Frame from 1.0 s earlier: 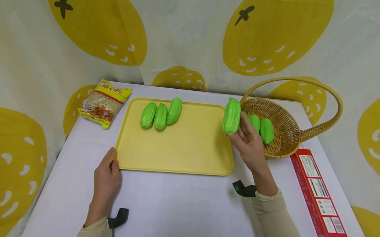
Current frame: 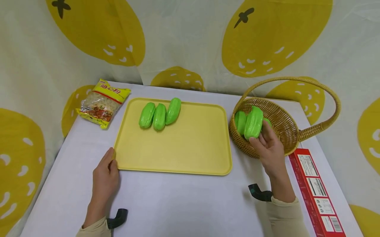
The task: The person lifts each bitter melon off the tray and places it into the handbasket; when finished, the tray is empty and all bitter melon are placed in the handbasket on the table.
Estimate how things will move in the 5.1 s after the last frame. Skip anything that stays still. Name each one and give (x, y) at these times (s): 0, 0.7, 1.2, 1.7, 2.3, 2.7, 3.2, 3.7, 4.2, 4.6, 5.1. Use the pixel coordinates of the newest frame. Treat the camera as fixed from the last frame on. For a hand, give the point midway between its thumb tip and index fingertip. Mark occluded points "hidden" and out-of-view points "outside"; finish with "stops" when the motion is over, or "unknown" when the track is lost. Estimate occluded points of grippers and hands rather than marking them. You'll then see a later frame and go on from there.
green bitter melon: (254, 123) (275, 125) (281, 128) (276, 130) (278, 134) stops
right hand: (262, 128) (282, 128) (288, 128) (283, 130) (284, 125) (276, 119) (254, 116) (231, 115) (213, 113) (204, 112) (194, 111)

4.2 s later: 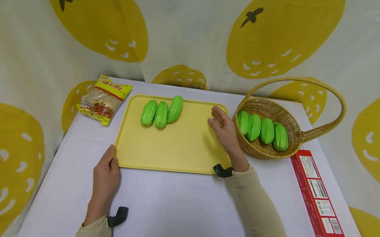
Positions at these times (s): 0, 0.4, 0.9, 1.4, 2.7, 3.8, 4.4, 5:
green bitter melon: (176, 109) (176, 109) (176, 109) (176, 109) (175, 108) (178, 109) (190, 109) (205, 110)
right hand: (216, 112) (207, 111) (197, 110) (191, 106) (179, 106) (184, 107) (196, 108) (212, 112)

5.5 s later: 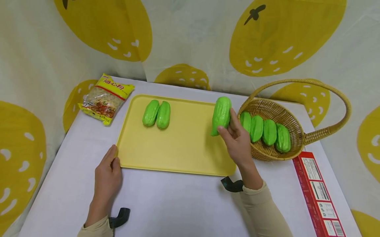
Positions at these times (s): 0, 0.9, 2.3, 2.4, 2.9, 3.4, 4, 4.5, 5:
green bitter melon: (221, 115) (248, 122) (255, 123) stops
right hand: (230, 118) (257, 124) (264, 121) (264, 121) unknown

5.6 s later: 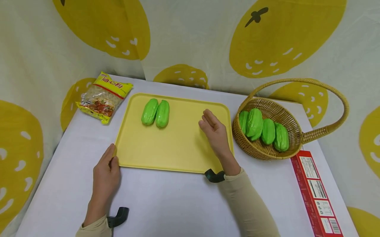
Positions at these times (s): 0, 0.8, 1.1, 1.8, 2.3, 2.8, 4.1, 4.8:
green bitter melon: (163, 114) (163, 114) (163, 114) (162, 113) (162, 113) (164, 113) (194, 115) (220, 116)
right hand: (207, 116) (184, 114) (176, 113) (167, 113) (167, 113) (170, 113) (201, 118) (229, 121)

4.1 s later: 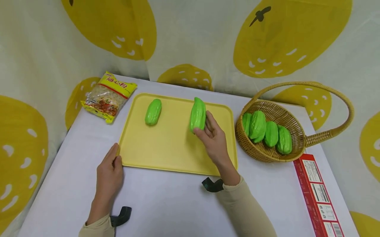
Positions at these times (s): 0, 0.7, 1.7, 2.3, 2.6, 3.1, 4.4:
green bitter melon: (198, 116) (224, 117) (267, 126) (275, 127) (275, 128) (271, 128) (271, 130)
right hand: (205, 119) (233, 122) (276, 128) (284, 129) (284, 129) (279, 128) (286, 126)

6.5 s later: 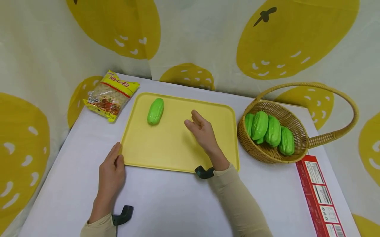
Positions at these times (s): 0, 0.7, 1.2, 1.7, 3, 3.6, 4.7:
green bitter melon: (156, 111) (156, 111) (156, 111) (155, 111) (157, 111) (170, 114) (228, 114)
right hand: (193, 116) (170, 112) (163, 110) (161, 110) (164, 110) (178, 114) (239, 117)

